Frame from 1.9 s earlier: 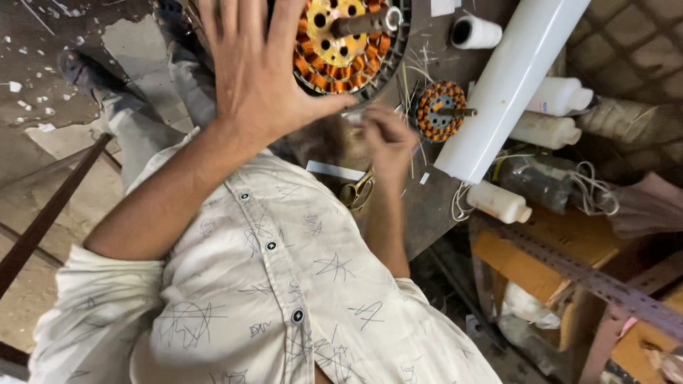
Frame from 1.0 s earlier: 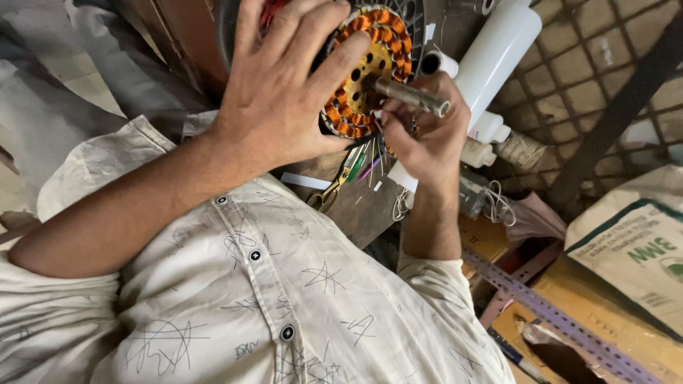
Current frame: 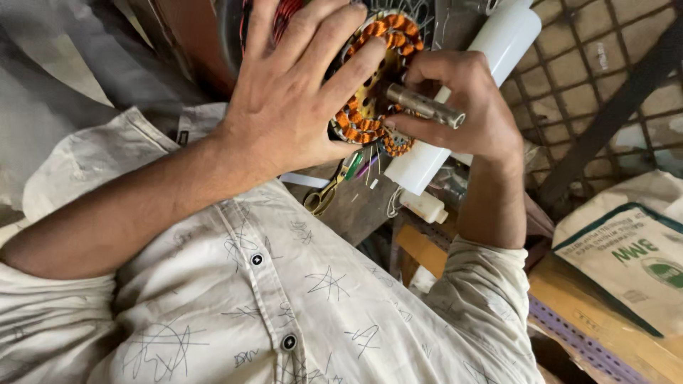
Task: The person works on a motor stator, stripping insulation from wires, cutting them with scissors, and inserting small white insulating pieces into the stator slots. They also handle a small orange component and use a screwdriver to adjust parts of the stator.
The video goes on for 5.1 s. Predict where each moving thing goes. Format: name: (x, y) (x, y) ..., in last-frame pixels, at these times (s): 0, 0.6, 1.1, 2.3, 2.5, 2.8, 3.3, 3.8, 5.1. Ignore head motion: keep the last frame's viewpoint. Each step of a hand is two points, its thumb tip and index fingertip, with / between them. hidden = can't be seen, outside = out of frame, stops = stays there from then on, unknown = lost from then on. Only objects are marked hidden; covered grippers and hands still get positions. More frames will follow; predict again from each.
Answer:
large copper-wound stator with shaft: (371, 80) (376, 94) stops
red and black twisted wire: hidden hidden (405, 133) (325, 205) (337, 223) (353, 205) (347, 236) (398, 189) (380, 166)
left hand: (354, 138)/(367, 47) (334, 132)/(353, 55) (386, 116)/(398, 114) (236, 135)/(247, 136) (230, 133)/(239, 134) (200, 125)/(208, 119) (334, 235)/(367, 232) (420, 179)/(447, 188) (421, 118)/(439, 122)
right hand: (388, 119)/(405, 96) (366, 138)/(371, 133) (415, 146)/(417, 145) (398, 264)/(385, 268) (419, 284)/(412, 296) (463, 284)/(445, 274) (370, 221)/(356, 212) (418, 169)/(423, 142) (377, 88)/(364, 79)

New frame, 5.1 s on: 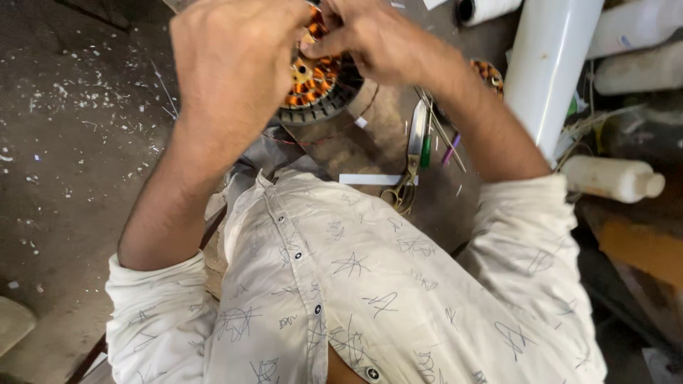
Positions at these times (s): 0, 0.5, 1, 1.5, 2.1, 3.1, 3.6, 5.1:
brass-handled scissors: (412, 162) (412, 162) (412, 162) (412, 162) (415, 146) (225, 177) (163, 180) (212, 170)
red and black twisted wire: (357, 115) (366, 116) (193, 140) (261, 174) (202, 166) (185, 164) (177, 174) hidden
left hand: (285, 30)/(294, 20) (284, 65)/(267, 26) (185, 165)/(194, 133) (212, 132)/(219, 121) (194, 134)/(195, 127) (186, 181)/(182, 170) (178, 190)/(174, 179) outside
right hand: (342, 50)/(302, 48) (354, 48)/(325, 13) (218, 170)/(196, 121) (300, 189)/(285, 161) (392, 190)/(395, 170) (279, 187)/(280, 186) (223, 187)/(238, 182) (260, 171)/(276, 175)

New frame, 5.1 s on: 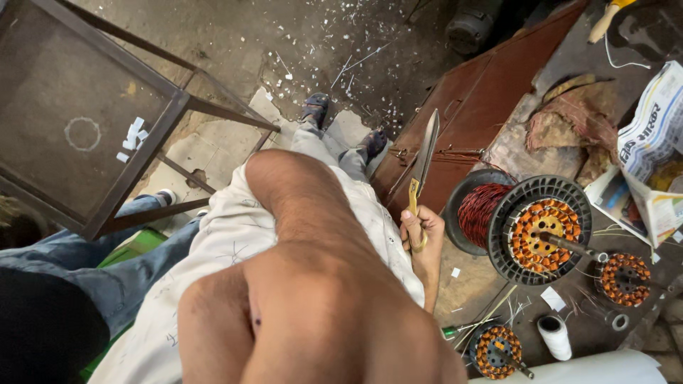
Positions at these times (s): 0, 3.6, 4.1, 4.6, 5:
brass-handled scissors: (416, 183) (548, 274) (469, 183) (424, 103) (465, 138)
right hand: (404, 211)/(402, 224) (503, 263)/(516, 264) (429, 193)/(437, 191) (406, 133)/(415, 131) (440, 155)/(446, 155)

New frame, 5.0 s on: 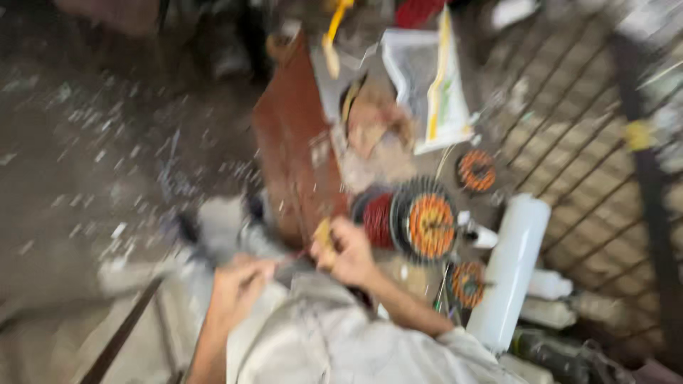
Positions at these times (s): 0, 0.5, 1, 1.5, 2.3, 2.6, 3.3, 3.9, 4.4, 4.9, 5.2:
brass-handled scissors: (322, 229) (509, 236) (400, 224) (357, 279) (354, 274) (352, 271) (344, 265) (353, 276) (349, 275) (343, 272) (359, 260)
red and black twisted wire: (286, 259) (359, 265) (366, 276) (330, 303) (334, 296) (336, 267) (331, 295) (346, 246) (341, 269) (336, 291) (330, 244)
left hand: (269, 270)/(273, 265) (192, 288)/(202, 270) (355, 279)/(354, 274) (339, 263)/(341, 264) (339, 257)/(330, 256) (340, 259)/(321, 259) (331, 261)/(314, 263) (343, 268)/(339, 267) (340, 272)/(343, 263) (332, 271)/(334, 265) (333, 267)/(331, 265)
right hand: (316, 247)/(320, 241) (451, 261)/(458, 254) (383, 273)/(386, 260) (384, 328)/(370, 306) (365, 316)/(368, 298) (361, 318)/(368, 294) (348, 297)/(362, 281) (371, 328)/(367, 296) (355, 315)/(366, 292) (350, 307)/(362, 290) (370, 296)/(351, 290)

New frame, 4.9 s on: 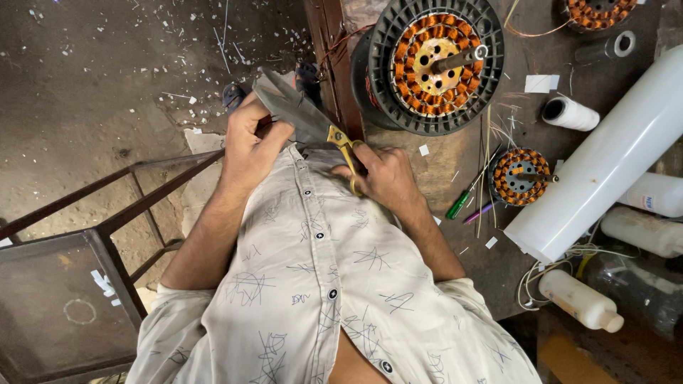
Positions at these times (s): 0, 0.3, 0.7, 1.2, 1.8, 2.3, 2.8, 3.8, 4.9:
brass-handled scissors: (331, 132) (330, 111) (263, 59) (276, 72) (328, 117) (322, 119) (324, 113) (324, 117) (327, 134)
red and black twisted wire: (296, 145) (276, 80) (246, 68) (265, 76) (270, 116) (292, 149) (295, 149) (298, 153) (283, 146)
left hand: (291, 120)/(294, 113) (281, 111)/(282, 110) (337, 176)/(336, 168) (275, 80)/(295, 82) (250, 39)/(261, 54) (278, 83)/(282, 81) (283, 99)/(287, 90) (291, 105)/(290, 97) (261, 109)/(260, 113)
right hand: (335, 172)/(356, 156) (333, 154)/(326, 150) (255, 113)/(257, 109) (279, 126)/(282, 123) (326, 162)/(331, 153) (324, 167)/(337, 148) (322, 152)/(345, 129) (326, 174)/(349, 153) (342, 199)/(346, 155)

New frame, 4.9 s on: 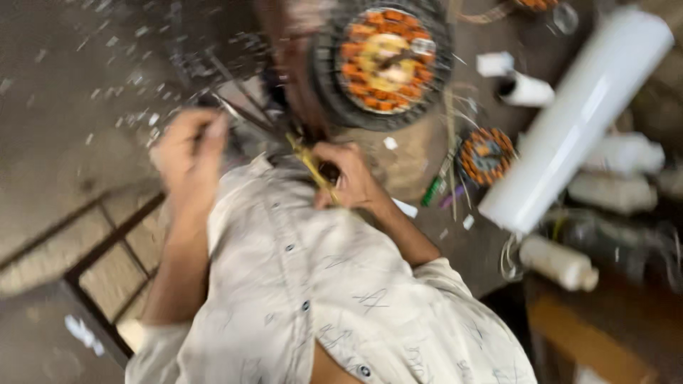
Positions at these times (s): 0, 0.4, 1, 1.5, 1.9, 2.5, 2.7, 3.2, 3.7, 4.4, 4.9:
brass-handled scissors: (290, 142) (431, 136) (415, 141) stops
red and black twisted wire: (248, 160) (242, 158) (305, 146) (308, 173) (307, 171) (250, 163) (214, 169) (287, 146) (295, 140) (300, 144) (297, 154)
left hand: (218, 126)/(219, 131) (239, 125)/(241, 121) (292, 155)/(297, 155) (300, 174)/(305, 176) (300, 175)/(303, 172) (158, 150)/(166, 139) outside/(0, 179) (261, 150)/(267, 147) (281, 153)/(277, 151) (288, 160)/(288, 157) (287, 167)/(287, 165)
right hand: (315, 204)/(314, 159) (412, 141)/(414, 149) (319, 166)/(314, 158) (313, 171)/(311, 164) (317, 173)/(313, 166) (277, 167)/(267, 168) (303, 164)/(299, 167) (292, 166)/(290, 161) (300, 159)/(291, 157) (301, 158)/(301, 155) (299, 164)/(303, 142)

